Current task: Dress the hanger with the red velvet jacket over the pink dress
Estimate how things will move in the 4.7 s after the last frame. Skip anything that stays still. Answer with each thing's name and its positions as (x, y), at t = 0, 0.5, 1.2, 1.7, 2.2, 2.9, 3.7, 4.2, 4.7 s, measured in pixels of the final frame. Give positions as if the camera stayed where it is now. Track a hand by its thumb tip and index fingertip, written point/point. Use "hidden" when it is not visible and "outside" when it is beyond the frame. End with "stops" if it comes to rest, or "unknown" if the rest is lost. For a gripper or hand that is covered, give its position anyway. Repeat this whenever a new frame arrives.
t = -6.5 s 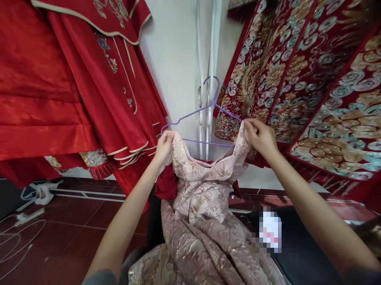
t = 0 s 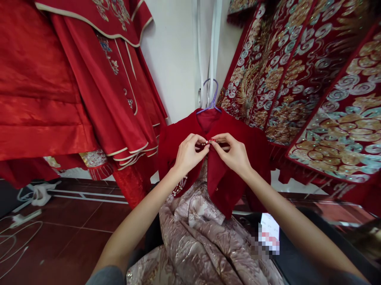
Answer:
left hand: (208, 147)/(207, 144) (207, 146)/(208, 145) (207, 151)/(208, 145) (210, 163)/(214, 157) (185, 166)/(181, 160) (186, 162)/(186, 159) (192, 184)/(191, 173) (182, 184)/(172, 174) (186, 184)/(182, 175)
right hand: (214, 144)/(213, 140) (211, 145)/(213, 141) (212, 156)/(218, 143) (222, 176)/(223, 167) (192, 163)/(189, 161) (191, 159)/(187, 157) (205, 183)/(205, 178) (200, 187)/(199, 183) (196, 189)/(196, 186)

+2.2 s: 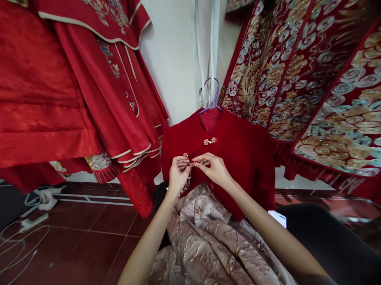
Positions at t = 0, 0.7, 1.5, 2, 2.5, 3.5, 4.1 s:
left hand: (189, 166)/(185, 159) (190, 162)/(189, 159) (196, 184)/(195, 172) (186, 183)/(176, 174) (191, 183)/(186, 175) (190, 178)/(188, 174) (189, 179)/(189, 177)
right hand: (196, 163)/(193, 161) (195, 159)/(191, 156) (210, 182)/(210, 177) (205, 186)/(204, 182) (201, 188)/(201, 186) (194, 175)/(192, 173) (194, 176)/(192, 174)

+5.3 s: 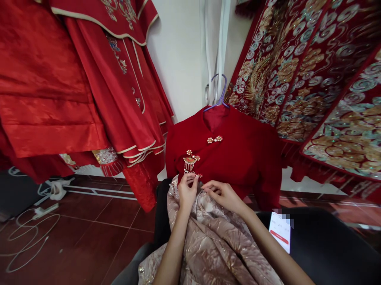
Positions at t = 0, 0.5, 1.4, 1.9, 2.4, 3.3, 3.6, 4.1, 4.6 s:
red velvet jacket: (221, 157) (222, 156) (224, 155) (224, 155) (226, 156) (224, 156) (233, 161) (222, 137) (251, 191)
left hand: (197, 177)/(196, 176) (199, 175)/(196, 174) (190, 155)/(194, 153) (195, 153)/(196, 152) (218, 142)/(217, 139) (208, 138)/(211, 128) (183, 135)/(184, 117) (170, 129)/(172, 128) (181, 178)/(183, 170)
right hand: (206, 190)/(202, 190) (207, 190)/(203, 190) (211, 187)/(206, 187) (212, 186)/(207, 186) (214, 186)/(209, 185) (220, 130)/(237, 111) (241, 140)/(254, 116) unknown

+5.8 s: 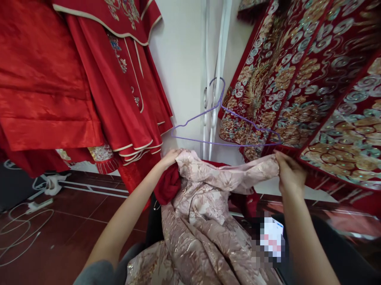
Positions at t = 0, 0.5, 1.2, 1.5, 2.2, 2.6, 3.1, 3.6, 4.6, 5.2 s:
left hand: (185, 151)/(184, 154) (191, 137)/(191, 137) (189, 137)/(189, 135) (189, 137)/(189, 136) (191, 139)/(190, 138) (190, 138)/(189, 138) (190, 140)/(189, 139) (191, 141)/(190, 140) (162, 137)/(161, 137) (165, 130)/(164, 129)
right hand: (275, 155)/(275, 154) (278, 163)/(280, 159) (285, 134)/(290, 126) unknown

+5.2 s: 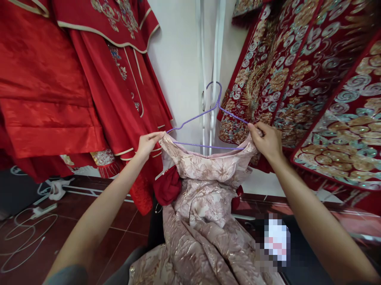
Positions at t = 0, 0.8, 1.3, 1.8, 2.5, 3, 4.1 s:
red velvet jacket: (168, 186) (168, 186) (168, 184) (167, 178) (256, 176) (258, 177) (214, 139)
left hand: (165, 134)/(164, 132) (173, 159)/(172, 153) (174, 168)/(175, 167) (171, 158)/(168, 162) (172, 132)/(173, 135) (167, 137)/(169, 137) (177, 144)/(175, 145)
right hand: (249, 126)/(251, 133) (267, 152)/(253, 154) unknown

